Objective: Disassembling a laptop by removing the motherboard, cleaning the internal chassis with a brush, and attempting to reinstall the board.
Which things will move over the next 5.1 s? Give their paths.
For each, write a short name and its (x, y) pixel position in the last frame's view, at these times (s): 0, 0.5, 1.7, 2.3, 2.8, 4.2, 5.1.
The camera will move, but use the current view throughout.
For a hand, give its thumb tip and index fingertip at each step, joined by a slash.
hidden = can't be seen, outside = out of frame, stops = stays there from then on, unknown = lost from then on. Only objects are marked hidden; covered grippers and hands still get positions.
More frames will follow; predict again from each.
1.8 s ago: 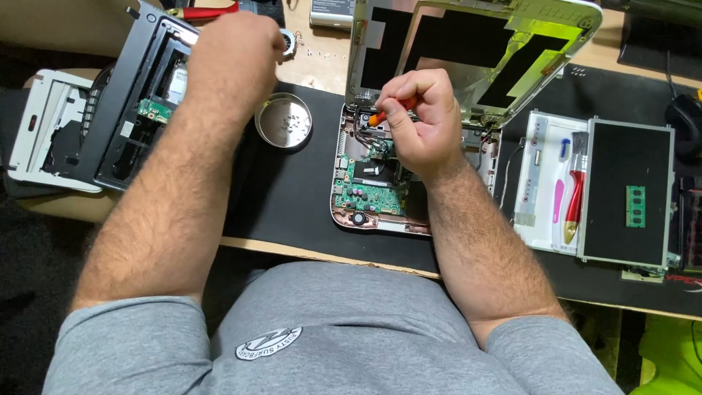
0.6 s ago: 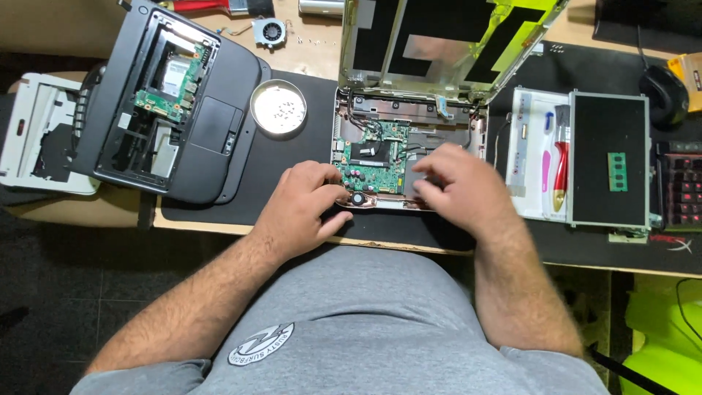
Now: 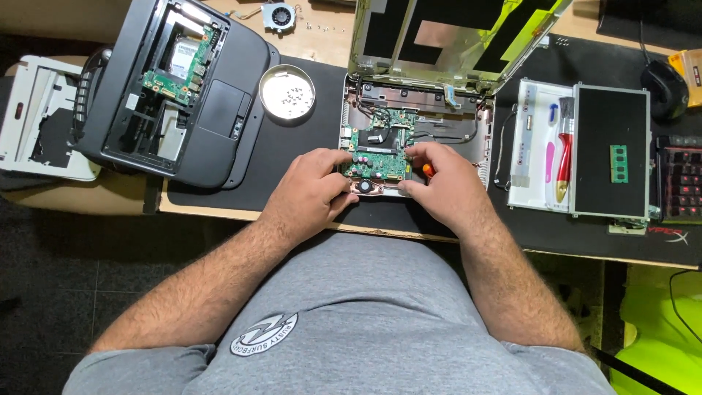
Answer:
green laptop motherboard: (378, 147) (376, 147) (391, 186) (486, 152) (454, 216) (365, 203) (353, 203)
orange-handled screwdriver: (428, 169) (420, 178) hidden hidden hidden hidden (521, 169)
left hand: (353, 192)/(345, 188) (353, 192)/(344, 187) (349, 197)/(337, 191) (355, 199)/(354, 177) (367, 243)/(371, 164) (329, 244)/(376, 184) (350, 252)/(353, 186)
right hand: (405, 186)/(407, 151) (403, 183)/(402, 148) (430, 200)/(424, 188) (529, 191)/(516, 196) (476, 225)/(470, 234) (502, 221)/(486, 219) (496, 206)/(494, 192)

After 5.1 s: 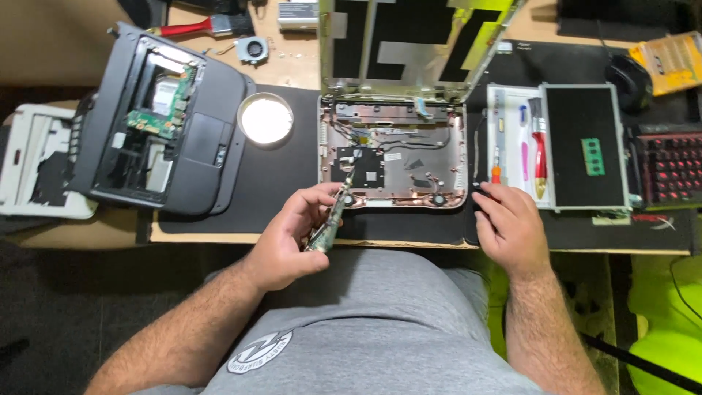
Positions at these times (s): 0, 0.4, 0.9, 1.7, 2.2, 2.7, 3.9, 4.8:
green laptop motherboard: (332, 217) (236, 182) (149, 107) (157, 106) (147, 93) stops
orange-handled screwdriver: (496, 170) (486, 174) (482, 179) (480, 180) (483, 179) (502, 171) (577, 151) (548, 122)
thin black antenna cable: (423, 145) (423, 145) (423, 145) (423, 145) (423, 145) (423, 145) (423, 145) (439, 148)
left hand: (330, 265)/(331, 201) (252, 231)/(248, 170) (151, 159)/(148, 112) (158, 154)/(170, 100) (208, 170)/(207, 122) (346, 231)/(346, 201) (343, 212)/(338, 214) (333, 212)/(331, 211)
right hand: (477, 208)/(473, 195) (479, 211)/(474, 198) (476, 213)/(473, 199) (474, 215)/(472, 199) (476, 214)/(474, 197) (485, 207)/(488, 191) (563, 191)/(564, 174) (378, 167)/(376, 157)

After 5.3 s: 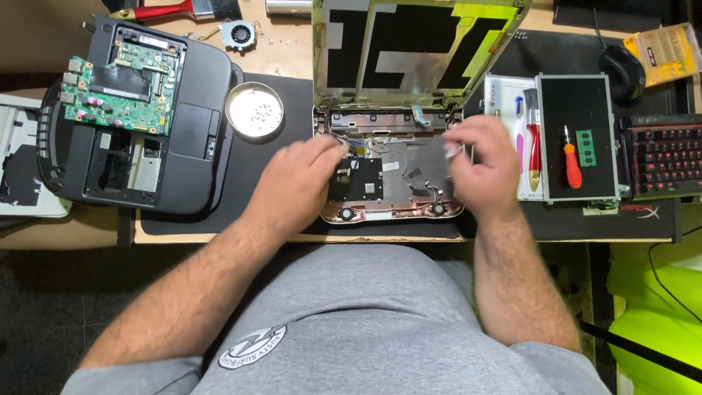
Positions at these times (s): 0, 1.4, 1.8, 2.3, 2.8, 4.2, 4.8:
pink and white toothbrush: (520, 149) (520, 149) (520, 149) (531, 133) (520, 145) (501, 152) (501, 152)
cable bundle with silver connector: (341, 143) (315, 119) (310, 115) (301, 117) (303, 112) stops
left hand: (326, 166)/(344, 151) (322, 136)/(327, 104) (326, 141)/(324, 100) (319, 136)/(319, 99) (316, 141)/(318, 94) stops
right hand: (448, 142)/(442, 140) (484, 135)/(478, 113) (535, 158)/(533, 142) (526, 149)/(534, 129) (515, 159)/(523, 144) (523, 159)/(536, 150) (515, 154)/(529, 142)

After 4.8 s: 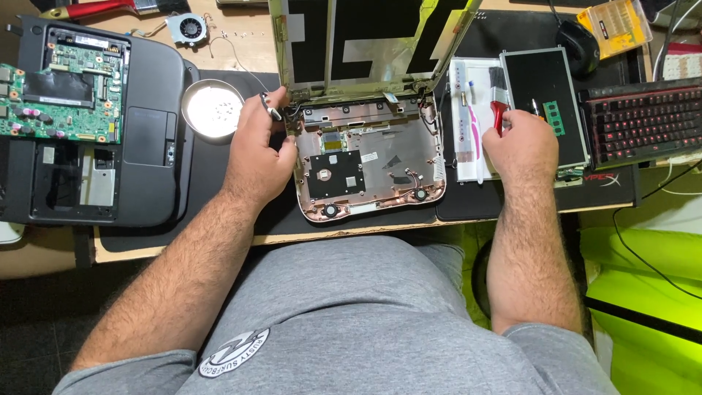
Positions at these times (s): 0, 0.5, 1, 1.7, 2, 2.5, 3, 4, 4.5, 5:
red paintbrush with gold handle tip: (499, 113) (514, 91) (396, 159) (317, 146) (329, 146) (341, 159) (345, 182) (346, 171) (362, 180) (398, 161)
right hand: (488, 134)/(499, 121) (522, 122)/(508, 107) (395, 174)/(391, 161) (324, 163)/(322, 158) (328, 155)/(328, 151) (346, 162)/(343, 167) (343, 176)/(343, 183) (350, 168)/(346, 171) (369, 183)/(366, 194) (402, 157)/(400, 169)

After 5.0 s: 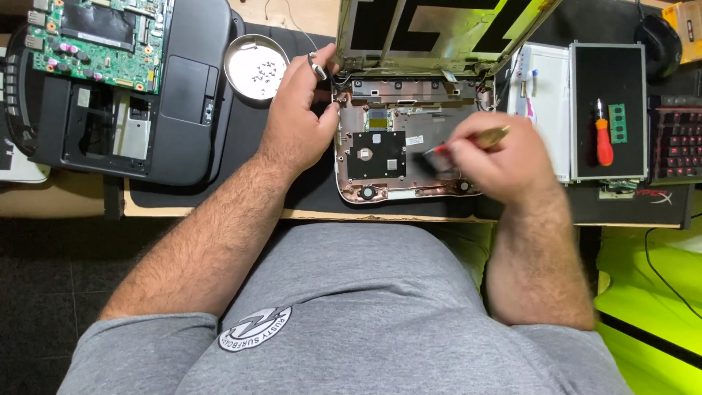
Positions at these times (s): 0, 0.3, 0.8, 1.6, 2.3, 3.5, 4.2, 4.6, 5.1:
red paintbrush with gold handle tip: (450, 149) (431, 160) (409, 160) (399, 170) (464, 158) (432, 136) (463, 118) (606, 117) (474, 133)
right hand: (455, 146)/(449, 158) (436, 149)/(430, 159) (415, 158)/(406, 163) (399, 180)/(405, 189) (466, 167)/(449, 171) (436, 153)/(423, 147) (464, 141)/(452, 130) (609, 130)/(614, 130) (473, 136)/(471, 143)

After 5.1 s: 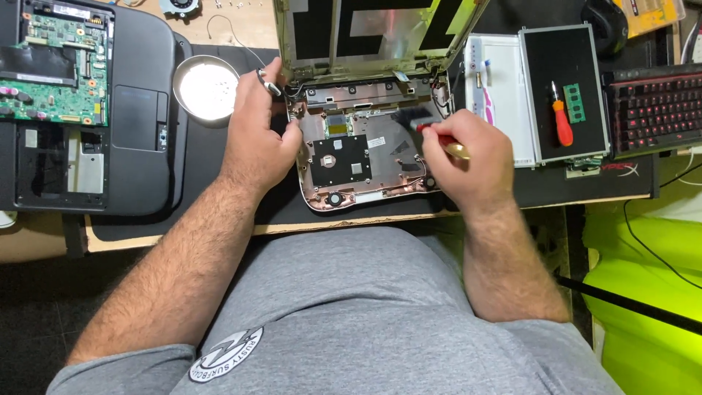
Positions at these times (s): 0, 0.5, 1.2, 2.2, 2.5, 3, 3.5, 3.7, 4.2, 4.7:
red paintbrush with gold handle tip: (430, 132) (423, 133) (475, 132) (400, 182) (388, 190) (357, 203) (455, 187) (514, 174) (479, 129) (447, 146)
right hand: (429, 134)/(429, 141) (415, 132)/(418, 139) (477, 134)/(481, 134) (394, 187)/(397, 191) (377, 200)/(390, 202) (358, 216)/(354, 215) (455, 192)/(453, 190) (516, 185)/(514, 176) (476, 143)/(467, 140) (446, 150)/(446, 154)

